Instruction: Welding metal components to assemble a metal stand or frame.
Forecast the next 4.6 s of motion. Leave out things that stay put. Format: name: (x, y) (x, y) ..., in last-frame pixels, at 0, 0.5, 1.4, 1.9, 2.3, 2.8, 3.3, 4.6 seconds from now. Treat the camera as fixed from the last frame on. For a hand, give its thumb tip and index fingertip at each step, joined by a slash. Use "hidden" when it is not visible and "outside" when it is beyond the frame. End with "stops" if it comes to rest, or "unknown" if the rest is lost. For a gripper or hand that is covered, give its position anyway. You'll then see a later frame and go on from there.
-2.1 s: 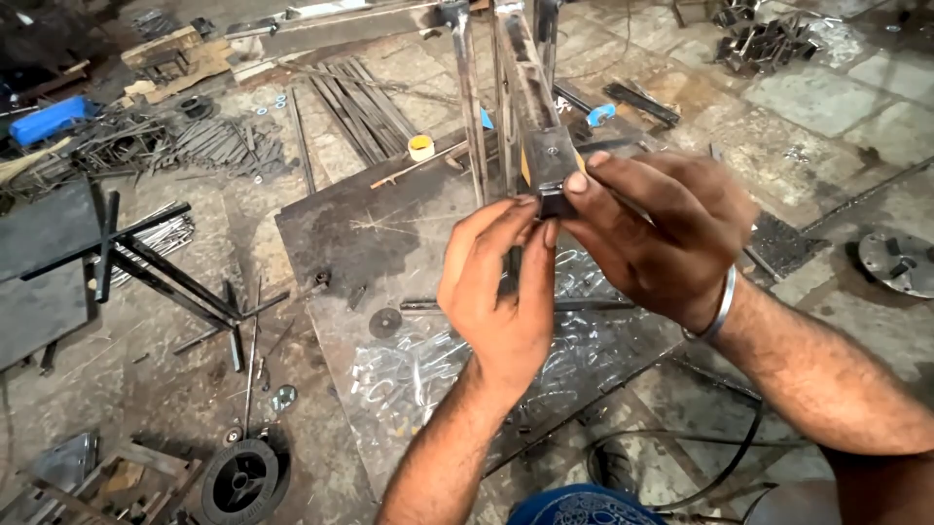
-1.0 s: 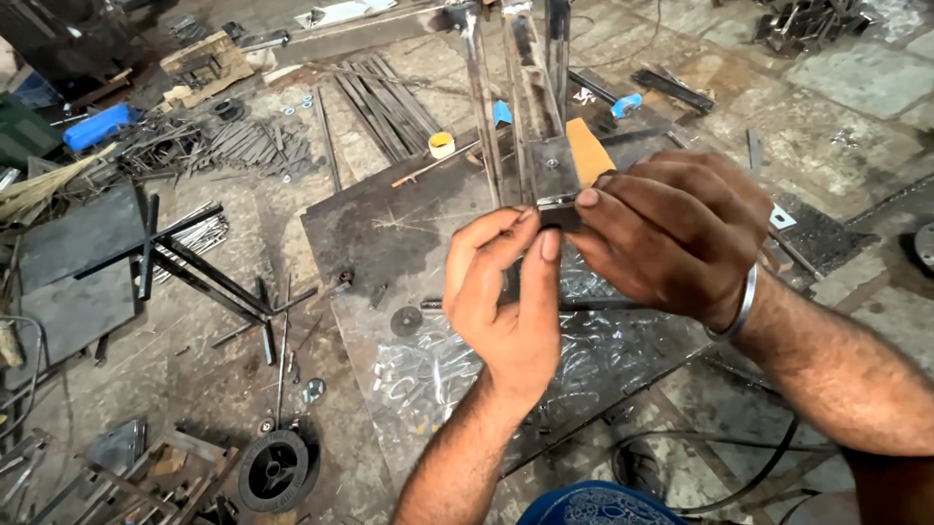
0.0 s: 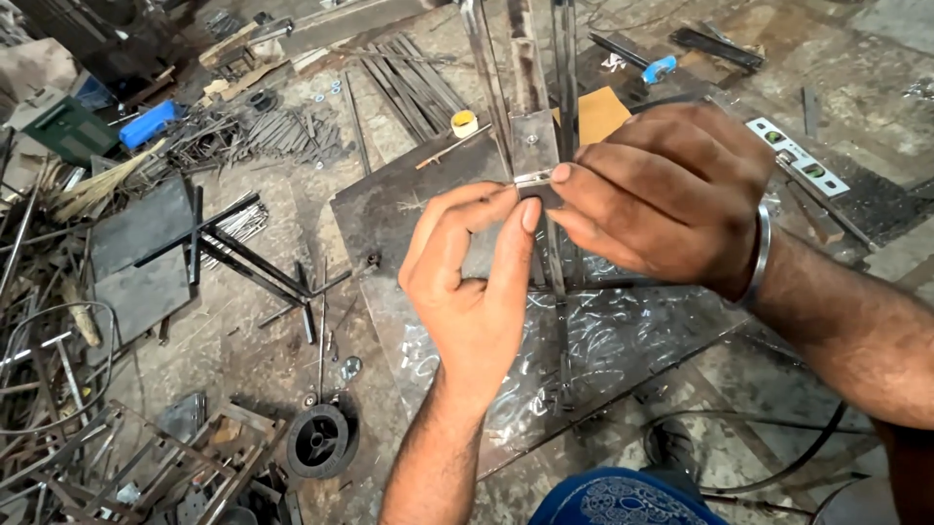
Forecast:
MIG welding torch: hidden hidden (760, 226) (740, 259) (803, 296) outside (797, 394) (692, 364)
small square metal end cap: (537, 193) (541, 198) (454, 244) (416, 265) (482, 229) (453, 240) (419, 249) (421, 236)
right hand: (554, 201)/(563, 176) (559, 203)/(569, 178) (743, 276)/(764, 261) (745, 273)/(748, 269) (829, 311)/(816, 325) outside (849, 505)/(861, 488) (708, 473)/outside

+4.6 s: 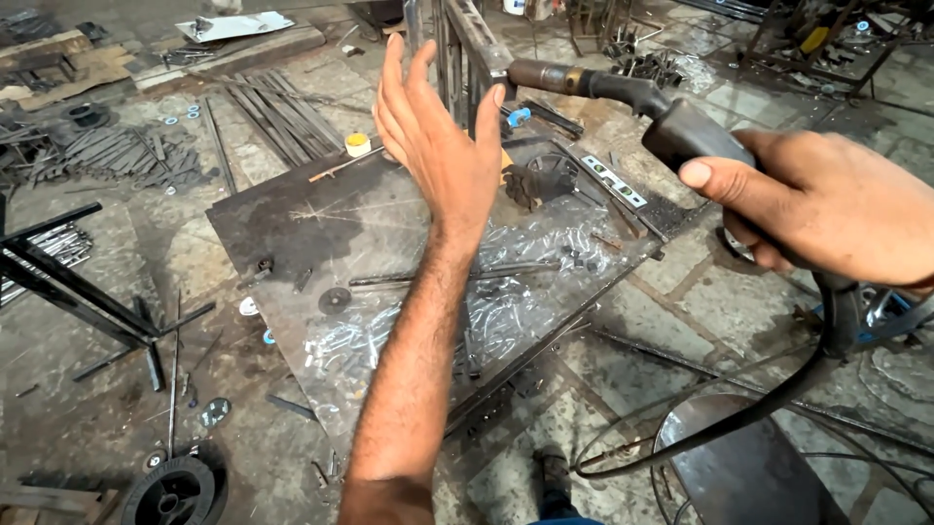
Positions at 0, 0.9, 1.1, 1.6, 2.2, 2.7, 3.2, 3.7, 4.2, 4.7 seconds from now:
MIG welding torch: (679, 128) (678, 122) (678, 121) (701, 116) (683, 125) (681, 126) (682, 122) (743, 118) (730, 187) (686, 196)
left hand: (500, 91)/(425, 46) (497, 84)/(415, 38) (498, 86)/(402, 33) (502, 83)/(403, 37) (503, 84)/(404, 36) (501, 84)/(402, 33) (495, 84)/(402, 31) (511, 89)/(412, 41) (514, 91)/(427, 45) (524, 101)/(449, 67)
right hand: (697, 176)/(750, 219) (693, 169)/(740, 204) (695, 169)/(740, 205) (715, 165)/(749, 209) (698, 170)/(747, 213) (697, 173)/(734, 204) (695, 170)/(734, 195) (760, 166)/(771, 195) (750, 218)/(724, 248) (703, 217)/(654, 221)

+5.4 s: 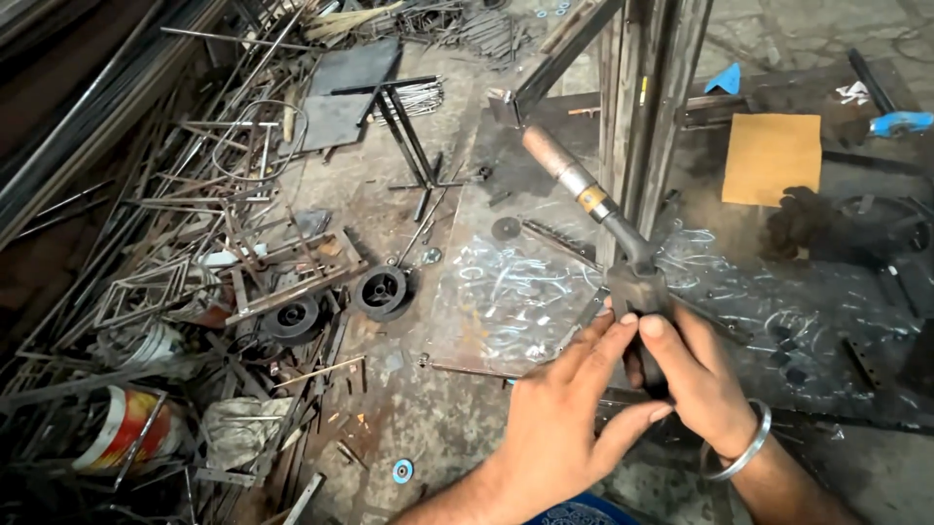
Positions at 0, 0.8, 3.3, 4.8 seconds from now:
MIG welding torch: (636, 284) (635, 290) (440, 266) (433, 160)
right hand: (648, 316)/(616, 314) (645, 323)/(619, 331) (414, 284)/(439, 276) (423, 171)/(447, 186)

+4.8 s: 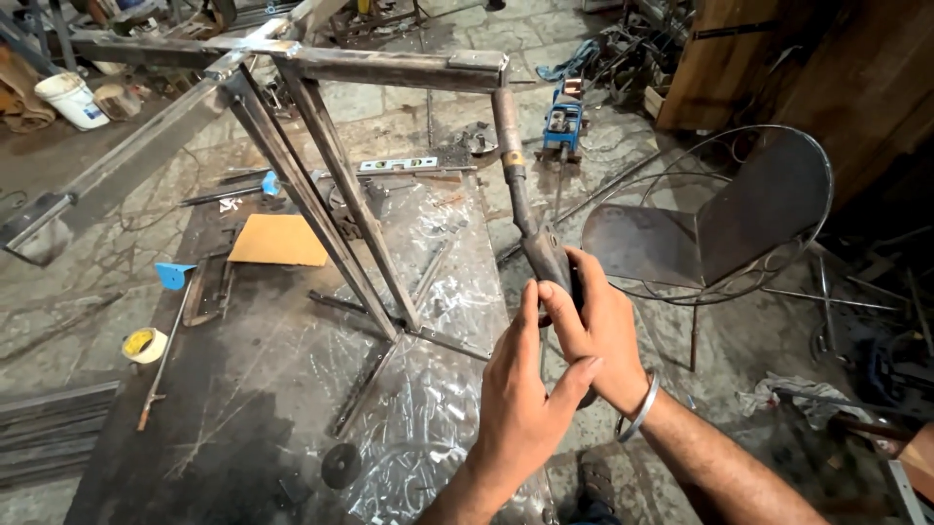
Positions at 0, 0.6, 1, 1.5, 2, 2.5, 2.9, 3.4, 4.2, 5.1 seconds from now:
MIG welding torch: (541, 251) (541, 252) (541, 252) (542, 259) (553, 290) (542, 278) (501, 263) (484, 253) (472, 245) (467, 233)
left hand: (596, 363)/(528, 286) (594, 367)/(526, 287) (593, 365)/(525, 287) (596, 374)/(526, 294) (611, 411)/(540, 327) (576, 402)/(520, 309) (508, 384)/(470, 284) (467, 380)/(453, 285) (455, 373)/(444, 274) (451, 357)/(436, 258)
right hand: (542, 286)/(561, 250) (543, 288)/(565, 253) (542, 288)/(561, 254) (543, 293)/(562, 256) (555, 331)/(563, 291) (543, 323)/(546, 289) (505, 304)/(511, 278) (488, 291)/(497, 280) (476, 283)/(485, 278) (469, 269)/(481, 262)

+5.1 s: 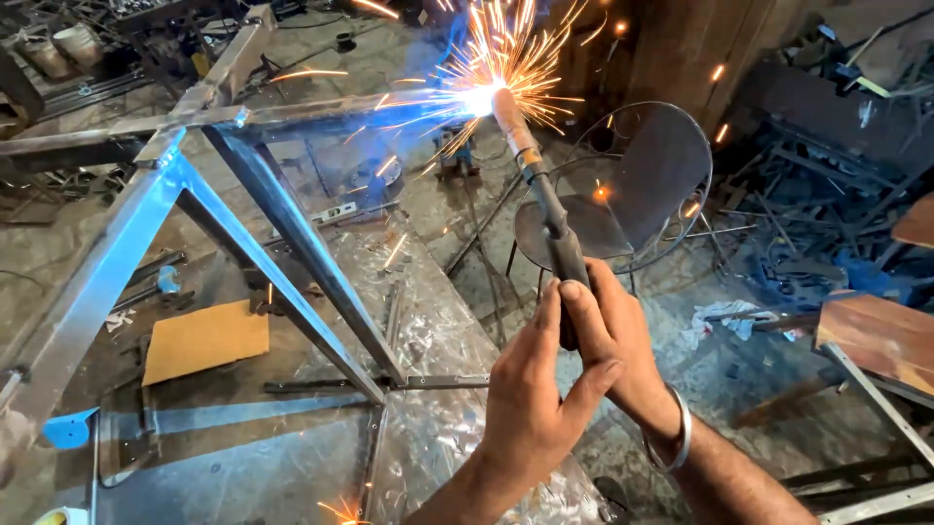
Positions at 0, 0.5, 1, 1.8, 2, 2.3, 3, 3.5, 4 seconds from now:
MIG welding torch: (563, 248) (561, 250) (560, 252) (562, 255) (559, 258) (561, 262) (601, 290) (592, 253) (558, 202)
left hand: (617, 369)/(550, 280) (615, 368)/(547, 280) (616, 371)/(548, 284) (611, 369)/(549, 285) (611, 367)/(547, 289) (614, 371)/(551, 292) (679, 341)/(614, 302) (681, 282)/(618, 260) (638, 187)/(604, 176)
right hand: (568, 283)/(561, 275) (566, 283)/(559, 275) (565, 287)/(559, 276) (565, 289)/(560, 279) (565, 289)/(560, 280) (568, 295)/(564, 283) (615, 310)/(593, 311) (607, 270)/(580, 283) (565, 220)/(536, 234)

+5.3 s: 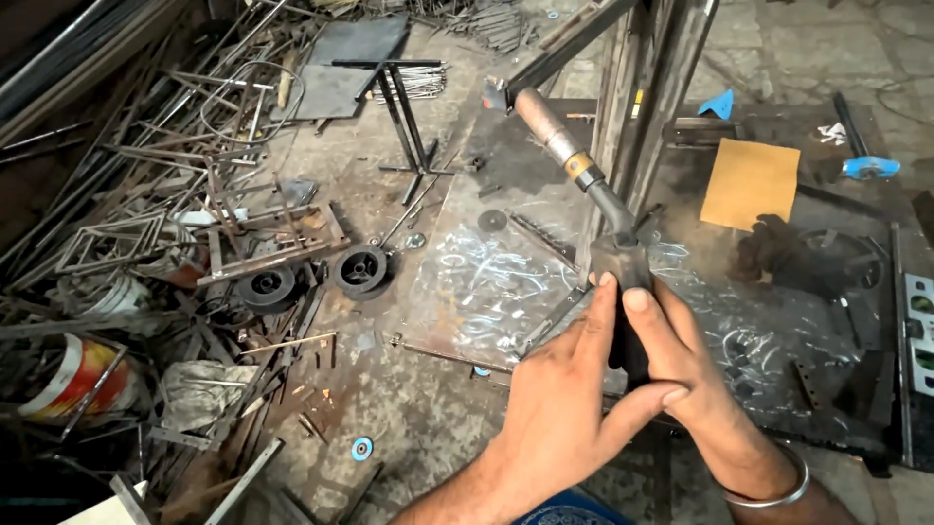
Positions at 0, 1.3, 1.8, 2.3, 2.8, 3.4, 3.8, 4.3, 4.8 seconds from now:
MIG welding torch: (620, 262) (620, 255) (620, 254) (618, 256) (619, 254) (617, 252) (633, 271) (549, 307) (434, 244)
left hand: (676, 397)/(594, 277) (686, 386)/(599, 273) (687, 384)/(601, 273) (688, 385)/(601, 272) (685, 380)/(600, 271) (684, 379)/(600, 269) (674, 419)/(605, 288) (457, 481)/(452, 318) (247, 384)/(373, 253)
right hand: (635, 291)/(601, 283) (638, 283)/(604, 279) (637, 280)/(604, 282) (637, 281)/(603, 284) (634, 280)/(601, 285) (638, 278)/(600, 281) (657, 307)/(624, 287) (594, 373)/(596, 360) (503, 297)/(522, 339)

